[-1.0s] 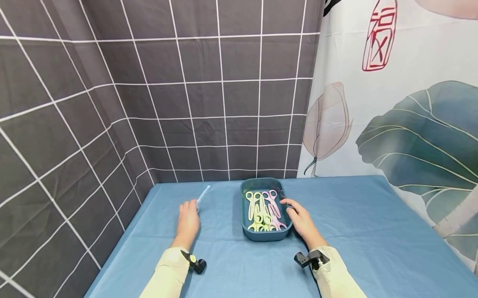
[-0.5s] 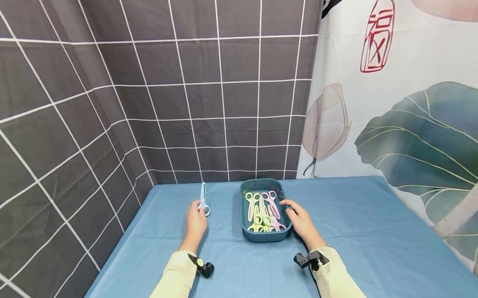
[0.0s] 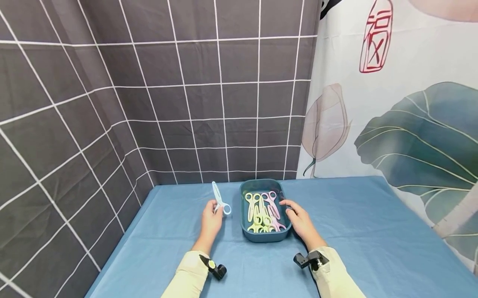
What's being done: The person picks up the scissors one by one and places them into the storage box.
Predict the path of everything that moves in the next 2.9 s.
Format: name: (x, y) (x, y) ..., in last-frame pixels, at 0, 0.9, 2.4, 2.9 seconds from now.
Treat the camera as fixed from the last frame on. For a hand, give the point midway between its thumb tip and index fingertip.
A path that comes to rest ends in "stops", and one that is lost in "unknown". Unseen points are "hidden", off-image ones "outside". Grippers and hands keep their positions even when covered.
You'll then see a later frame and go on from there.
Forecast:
light blue scissors: (220, 199) (235, 189) (269, 209) (270, 211)
left hand: (223, 207) (241, 196) (274, 216) (272, 213)

